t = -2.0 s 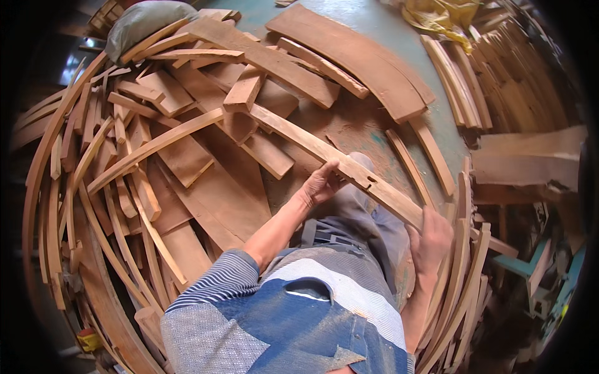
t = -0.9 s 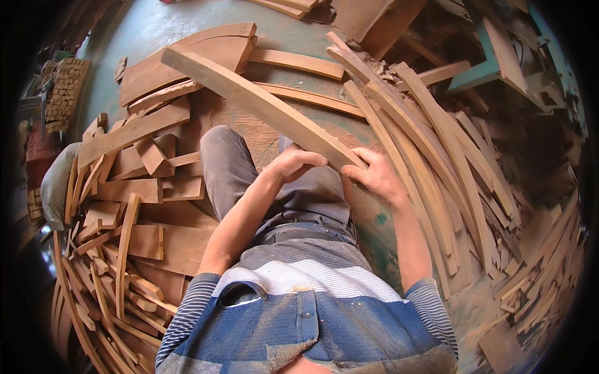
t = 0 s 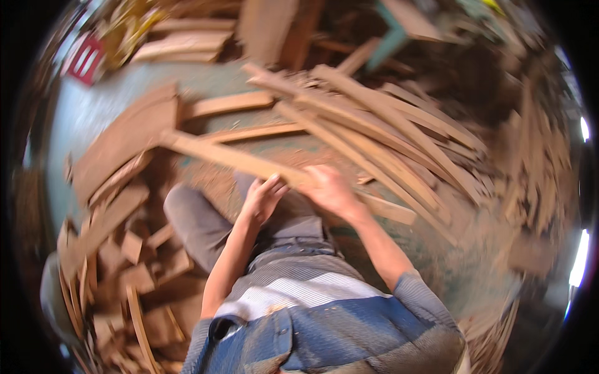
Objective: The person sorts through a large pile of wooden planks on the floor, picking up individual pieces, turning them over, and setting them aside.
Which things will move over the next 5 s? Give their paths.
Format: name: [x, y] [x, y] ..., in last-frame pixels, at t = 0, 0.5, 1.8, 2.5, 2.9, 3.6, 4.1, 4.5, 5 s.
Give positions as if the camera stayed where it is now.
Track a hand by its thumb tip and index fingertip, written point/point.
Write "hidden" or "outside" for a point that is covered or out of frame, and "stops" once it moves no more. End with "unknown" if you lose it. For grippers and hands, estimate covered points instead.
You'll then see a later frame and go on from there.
long narrow wooden strip with holes: [285, 175] [316, 180] hidden hidden hidden hidden hidden hidden hidden
short dusty flat plank: [134, 246] [134, 246] [134, 246] [143, 240] [163, 241] [169, 254] [153, 230] [229, 158] [384, 159]
left hand: [275, 175]/[277, 171] [290, 179]/[290, 176] [149, 252]/[158, 253] [161, 259]/[164, 260] [188, 269]/[185, 255] [183, 279]/[183, 271] [174, 297]/[168, 272] [197, 236]/[207, 206] [174, 166]/[174, 161]
right hand: [303, 187]/[307, 169] [321, 197]/[330, 181] [322, 167]/[322, 163] [341, 173]/[341, 166] [334, 177]/[331, 169] [292, 158]/[289, 149] [208, 196]/[206, 184] [236, 175]/[228, 165] [403, 164]/[398, 159]

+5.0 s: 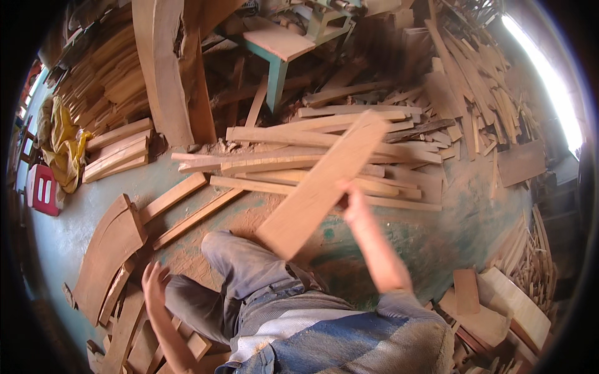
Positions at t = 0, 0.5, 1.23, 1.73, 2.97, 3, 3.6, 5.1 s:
long wide plank with split edge: [122, 337] [122, 337] [122, 337] [122, 337] [134, 307] [135, 303] [187, 237] [192, 204]
left hand: [155, 265]/[154, 261] [173, 317]/[173, 316] [180, 322]/[180, 324] [153, 326]/[161, 332] [134, 304]/[138, 307] [136, 300]/[139, 303] [179, 227]/[183, 226] [172, 195]/[187, 186]
right hand: [341, 182]/[336, 178] [385, 132]/[381, 137] [303, 215]/[301, 216] [297, 209]/[296, 208] [218, 219]/[219, 204] [209, 223]/[209, 205] [292, 236]/[283, 220] [283, 199]/[287, 171]

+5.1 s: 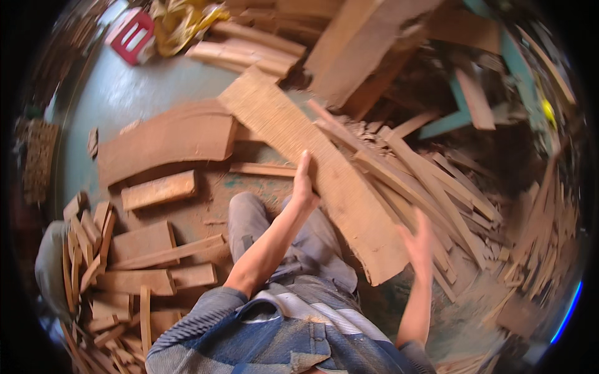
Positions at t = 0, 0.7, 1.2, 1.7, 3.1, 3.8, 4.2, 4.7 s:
long wide plank with split edge: [316, 173] [465, 237] [538, 280] [537, 257] stops
long brown flat plank: [134, 281] [134, 281] [134, 281] [134, 281] [134, 281] [155, 300] [182, 294] [197, 286]
left hand: [305, 152]/[318, 150] [433, 274]/[431, 253] [208, 79]/[210, 67] [201, 235]/[199, 231] [168, 278]/[174, 278] [218, 264]/[222, 259] [272, 249]/[278, 241] [170, 284]/[176, 268]
right hand: [401, 228]/[417, 209] [444, 306]/[446, 295] [555, 294]/[549, 296] [400, 208]/[402, 200] [383, 213]/[383, 210] [290, 204]/[288, 192] [266, 232]/[264, 216] [254, 267]/[256, 237]

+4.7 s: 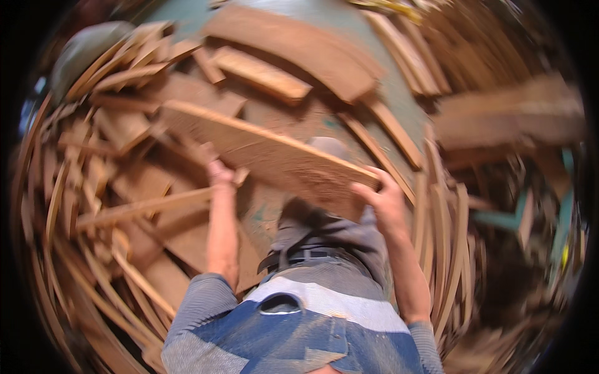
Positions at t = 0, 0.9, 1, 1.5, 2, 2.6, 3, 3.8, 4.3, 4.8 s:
long brown flat plank: [271, 159] [391, 186] [407, 200] [455, 268] [497, 350] hidden hidden hidden hidden hidden
short wide rectangular board: [122, 128] [122, 128] [122, 128] [122, 128] [122, 128] [122, 128] [122, 128] [133, 119] [199, 143] [358, 137]
left hand: [209, 142]/[224, 138] [388, 166]/[390, 161] [409, 189]/[410, 182] [389, 202]/[391, 187] [265, 96]/[257, 86] [212, 173]/[204, 171] [165, 163]/[162, 169] [144, 141]/[144, 143] [215, 179]/[221, 170] [305, 200]/[312, 171]
right hand: [355, 189]/[366, 170] [411, 192]/[409, 178] [423, 202]/[413, 188] [426, 274]/[430, 280] [490, 360]/[491, 366] [390, 202]/[387, 207] [407, 214]/[406, 212] [449, 252]/[448, 254] [409, 187]/[409, 185] [374, 167]/[363, 158]

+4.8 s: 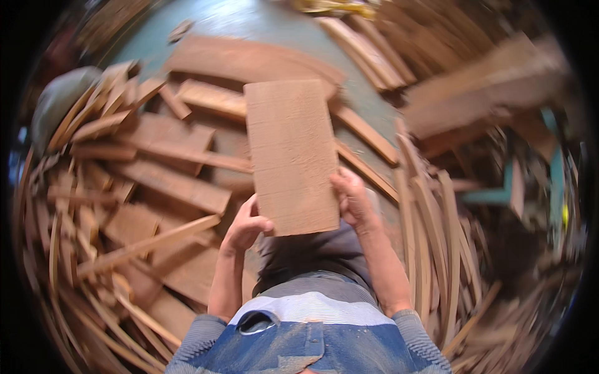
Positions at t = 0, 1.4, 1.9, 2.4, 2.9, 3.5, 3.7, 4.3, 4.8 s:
thick rough-edged wood piece: [213, 99] [213, 99] [213, 99] [221, 107] [217, 115] [344, 151] [398, 194] hidden hidden
left hand: [271, 224]/[275, 193] [240, 190]/[237, 188] [248, 170]/[237, 169] [256, 109]/[229, 119] [238, 120]/[216, 127] [292, 157]/[337, 173] [355, 183]/[386, 212] [260, 142]/[265, 143] [228, 152]/[221, 150]
right hand: [333, 176]/[322, 169] [372, 201]/[374, 196] [365, 208]/[367, 199] [361, 212]/[364, 205] [356, 208]/[359, 202] [363, 168]/[348, 166] [393, 201]/[384, 191] [508, 283]/[506, 280] [413, 219]/[410, 218]

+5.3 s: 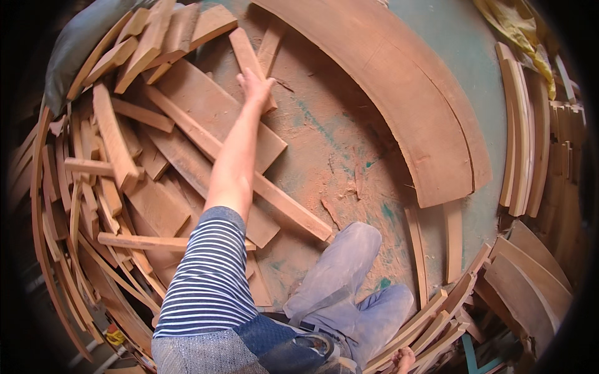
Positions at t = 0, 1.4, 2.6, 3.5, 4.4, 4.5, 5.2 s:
short square wooden stick: [253, 69] [293, 62] [302, 129] [251, 356] outside outside outside
short thin pale wooden slat: [270, 47] hidden [319, 105] [283, 297] outside outside [435, 372]
large wide curved board: [398, 82] [398, 82] [443, 143] [424, 227] [431, 289] stops
left hand: [274, 81]/[251, 72] [298, 68]/[270, 60] [311, 139]/[287, 113] [244, 282]/[247, 263] [417, 360]/[427, 345] [419, 359]/[427, 345] [410, 331]/[415, 325]
right hand: [405, 348]/[402, 348] [432, 300]/[435, 295] [518, 257]/[508, 252] [449, 313]/[453, 310] [432, 363]/[442, 346] [431, 363]/[442, 346] [426, 361]/[433, 357]

